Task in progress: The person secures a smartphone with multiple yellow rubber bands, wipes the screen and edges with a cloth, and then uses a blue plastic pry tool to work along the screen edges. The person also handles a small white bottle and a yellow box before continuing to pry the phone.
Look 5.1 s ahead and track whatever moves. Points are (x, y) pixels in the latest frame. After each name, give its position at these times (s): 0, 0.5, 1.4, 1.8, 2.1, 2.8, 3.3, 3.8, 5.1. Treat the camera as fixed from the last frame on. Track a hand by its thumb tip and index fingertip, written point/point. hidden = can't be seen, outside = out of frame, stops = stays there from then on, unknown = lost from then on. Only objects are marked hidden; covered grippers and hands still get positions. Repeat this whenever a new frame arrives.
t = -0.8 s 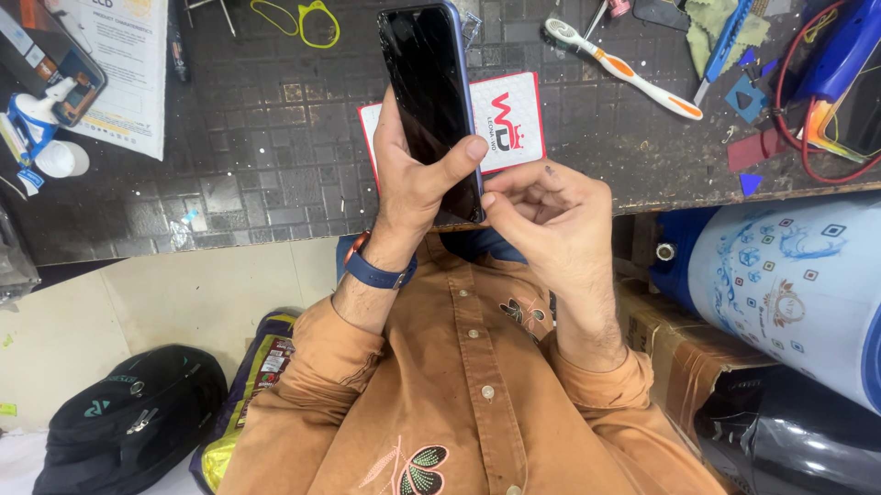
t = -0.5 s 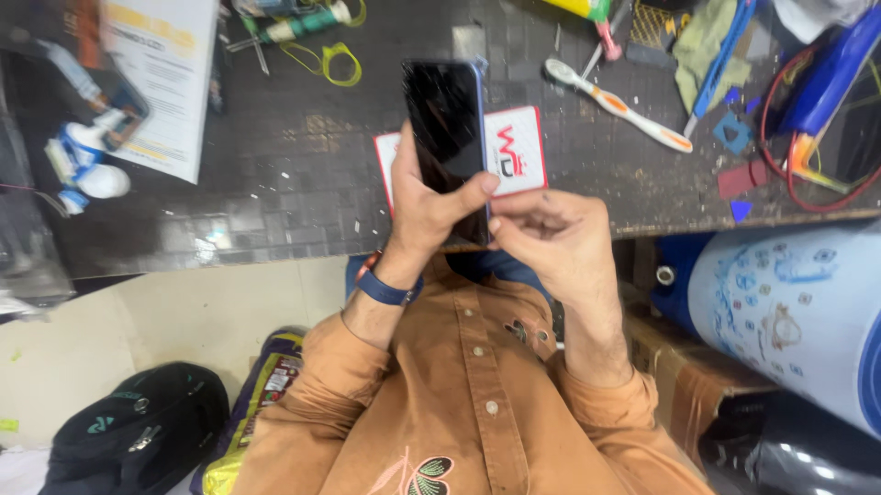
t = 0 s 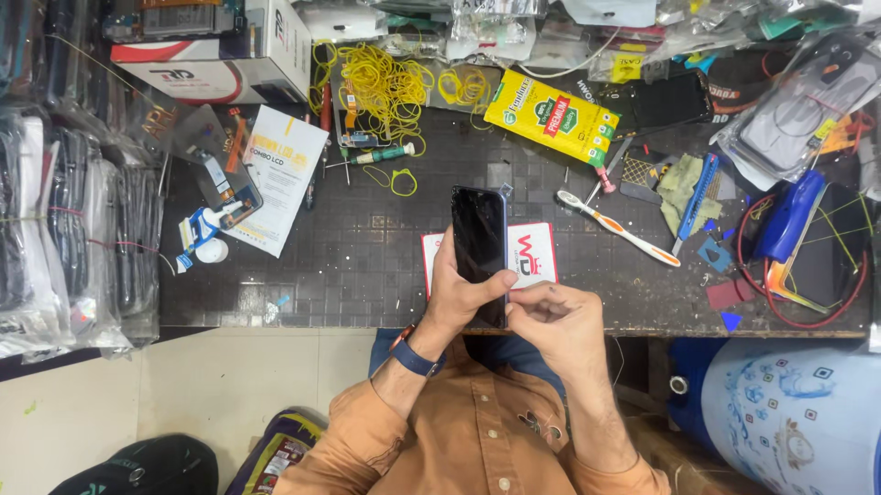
blue smartphone with black screen: (480, 253) (484, 251) (504, 263) (469, 249) (477, 255) (483, 254) (488, 258) (500, 259) (522, 287)
left hand: (513, 275)/(490, 221) (512, 269)/(493, 221) (528, 292)/(513, 230) (490, 259)/(480, 221) (503, 269)/(487, 224) (511, 276)/(493, 220) (513, 280)/(497, 225) (514, 284)/(507, 231) (533, 341)/(532, 260)
right hand: (512, 310)/(511, 300) (514, 301)/(515, 285) (529, 286)/(530, 288) (516, 308)/(514, 291) (508, 316)/(510, 298) (512, 316)/(512, 298) (513, 309)/(515, 302) (522, 279)/(537, 240) (571, 272)/(567, 266)

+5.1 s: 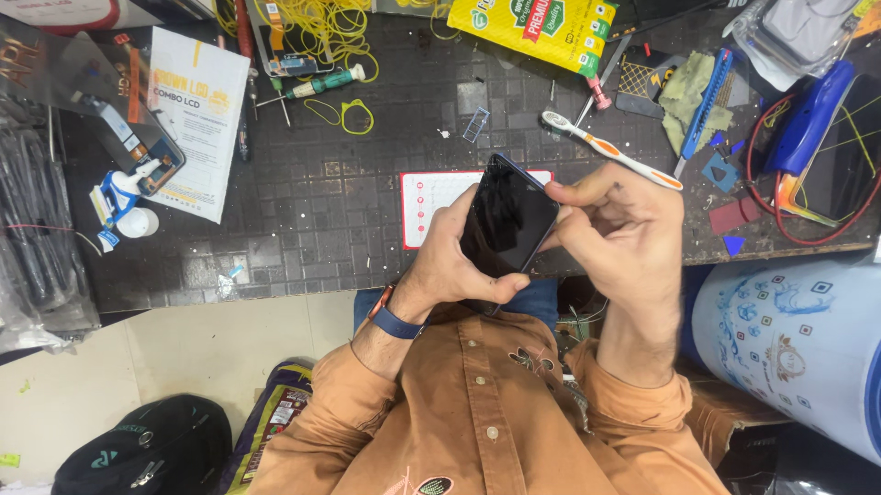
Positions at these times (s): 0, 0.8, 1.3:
blue smartphone with black screen: (505, 226) (527, 258) (531, 270)
left hand: (521, 283)/(515, 193) (527, 312)/(523, 232) (523, 319)/(517, 254)
right hand: (561, 205)/(556, 198) (595, 264)/(578, 255) (588, 274)/(555, 237)

